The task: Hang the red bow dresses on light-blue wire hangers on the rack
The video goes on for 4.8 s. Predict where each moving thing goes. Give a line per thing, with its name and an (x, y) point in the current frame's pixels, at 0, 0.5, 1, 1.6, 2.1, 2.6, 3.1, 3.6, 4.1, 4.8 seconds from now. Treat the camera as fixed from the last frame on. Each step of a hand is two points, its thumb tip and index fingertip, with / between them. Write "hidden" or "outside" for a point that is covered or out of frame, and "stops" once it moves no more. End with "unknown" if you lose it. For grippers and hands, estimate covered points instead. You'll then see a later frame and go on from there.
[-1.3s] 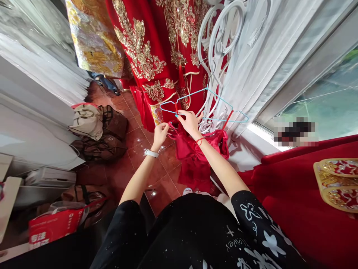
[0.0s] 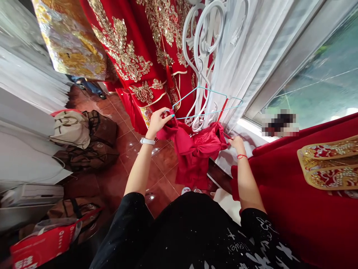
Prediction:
red bow dress: (196, 148) (202, 146) (202, 143) (201, 145) (197, 144) (193, 143) (193, 144) (195, 145) (199, 145) (203, 141)
left hand: (174, 115)/(171, 115) (173, 116)/(169, 114) (175, 116)/(172, 116) (174, 116)/(171, 115) (168, 125)/(164, 118) (162, 121)/(161, 123) (152, 112)/(152, 118) (174, 109)/(175, 106) (179, 112)/(174, 110) (225, 113)/(224, 111)
right hand: (228, 140)/(231, 139) (253, 110)/(264, 110) (229, 100)/(231, 95) (221, 100)/(230, 102) (221, 101)/(218, 98) (171, 113)/(171, 116) (172, 114)/(172, 117) (175, 116)/(174, 117) (233, 119)/(235, 109) unknown

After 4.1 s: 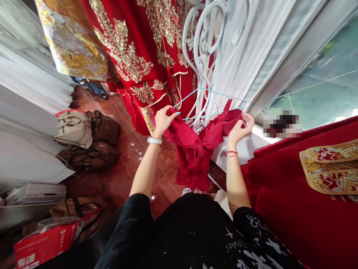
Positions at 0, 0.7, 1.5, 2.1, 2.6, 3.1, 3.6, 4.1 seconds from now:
red bow dress: (200, 146) (204, 142) (205, 142) (199, 142) (196, 143) (197, 136) (191, 153) (195, 159)
light-blue wire hanger: (201, 103) (201, 102) (198, 103) (198, 103) (199, 101) (202, 103) (187, 98) (187, 98)
left hand: (180, 113)/(175, 111) (226, 114)/(226, 113) (224, 114)/(225, 114) (189, 115)/(191, 109) (167, 111)/(168, 101) (154, 111)/(154, 103) (158, 134)/(161, 131) (164, 137)/(166, 139)

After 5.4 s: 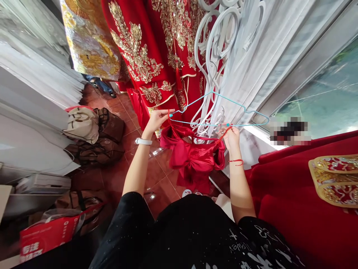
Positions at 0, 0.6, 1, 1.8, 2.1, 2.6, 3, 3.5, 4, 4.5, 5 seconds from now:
red bow dress: (195, 157) (195, 158) (194, 158) (208, 154) (203, 152) (200, 155) (199, 156) (199, 156) stops
light-blue wire hanger: (214, 109) (215, 108) (211, 110) (207, 109) (206, 105) (206, 105) (210, 106) stops
left hand: (173, 115)/(174, 110) (169, 122)/(171, 119) unknown
right hand: (225, 122)/(223, 126) (224, 119)/(225, 123) (217, 125)/(217, 127) (239, 108)/(241, 110) (243, 111)/(240, 105) (180, 120)/(180, 118) (185, 119)/(184, 123) (185, 119)/(184, 123) (185, 120)/(184, 124) (187, 120)/(186, 125) (186, 122)/(187, 127)

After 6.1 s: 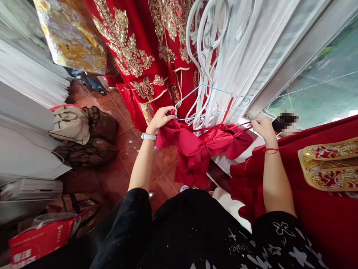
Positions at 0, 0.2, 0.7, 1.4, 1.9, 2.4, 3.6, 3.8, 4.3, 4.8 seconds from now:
red bow dress: (202, 146) (204, 145) (203, 145) (199, 143) (194, 143) (194, 143) (202, 142) (200, 143) (198, 137) (205, 138)
left hand: (175, 118)/(175, 117) (174, 118)/(174, 117) (176, 118)/(176, 117) (172, 120)/(164, 105) (166, 125)/(162, 122) (178, 111)/(176, 107) (182, 110)/(180, 110) (181, 109)/(179, 110) (179, 108)/(177, 108) (203, 114)/(205, 107)
right hand: (252, 124)/(250, 125) (258, 113)/(255, 112) (235, 97)/(238, 100) (223, 104)/(222, 99) (169, 118)/(171, 117) (173, 121)/(174, 122) (242, 94)/(239, 98) (230, 101)/(230, 100) (230, 103)/(225, 100) (228, 111)/(232, 107)

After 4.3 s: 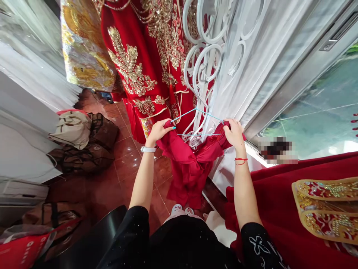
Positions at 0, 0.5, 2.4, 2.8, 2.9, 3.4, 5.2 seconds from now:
red bow dress: (194, 155) (201, 157) (190, 159) (190, 159) (190, 159) (190, 160) (189, 171)
light-blue wire hanger: (196, 122) (197, 121) (196, 121) (196, 121) (196, 121) (196, 120) (183, 118)
left hand: (175, 128)/(174, 127) (198, 135)/(200, 129) (153, 223)/(154, 221) (177, 197)/(180, 192) (183, 188)/(186, 180) (172, 123)/(165, 114) (161, 147)/(163, 148)
right hand: (225, 127)/(220, 123) (222, 134)/(226, 131) unknown

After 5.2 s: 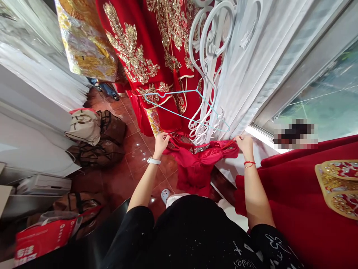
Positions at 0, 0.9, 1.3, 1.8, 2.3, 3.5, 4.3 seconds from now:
light-blue wire hanger: (189, 105) (202, 116) (212, 117) (217, 110) (213, 106) (202, 103) (203, 105)
left hand: (168, 137)/(170, 137) (166, 134)/(165, 129) (164, 130)/(163, 126) (174, 123)/(175, 119) (181, 120)/(181, 117) (173, 149)/(173, 149) (174, 147)/(174, 143)
right hand: (235, 137)/(235, 141) (200, 133)/(201, 123) (205, 130)/(206, 129) (222, 126)/(220, 127) (216, 126)/(216, 129) (230, 104)/(227, 108) (230, 108)/(229, 115)

